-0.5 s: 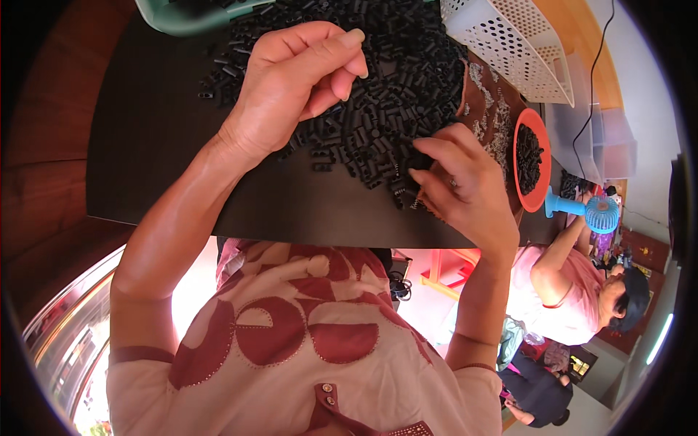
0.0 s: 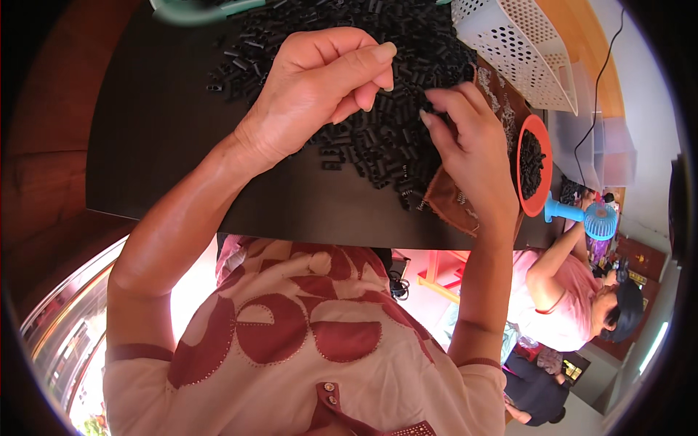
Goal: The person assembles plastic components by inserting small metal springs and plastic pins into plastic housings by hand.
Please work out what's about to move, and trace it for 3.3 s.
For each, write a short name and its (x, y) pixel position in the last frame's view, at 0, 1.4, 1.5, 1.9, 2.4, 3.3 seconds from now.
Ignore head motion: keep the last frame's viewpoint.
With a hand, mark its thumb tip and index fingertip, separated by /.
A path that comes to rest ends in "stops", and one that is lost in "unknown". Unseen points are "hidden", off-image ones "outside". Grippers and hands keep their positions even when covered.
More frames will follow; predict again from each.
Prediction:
small black plastic housing: (430, 108) (424, 123) (421, 121) (410, 109) (406, 106) (402, 88)
left hand: (385, 46)/(387, 83) (424, 97)/(406, 147) (426, 92)/(407, 140) (409, 88)/(401, 111) (404, 83)/(400, 103) (395, 64)/(397, 90)
right hand: (432, 114)/(435, 103) (421, 130)/(431, 116) (440, 130)/(450, 115) (503, 166)/(503, 161) (492, 167)/(494, 163) (456, 110)/(453, 104)

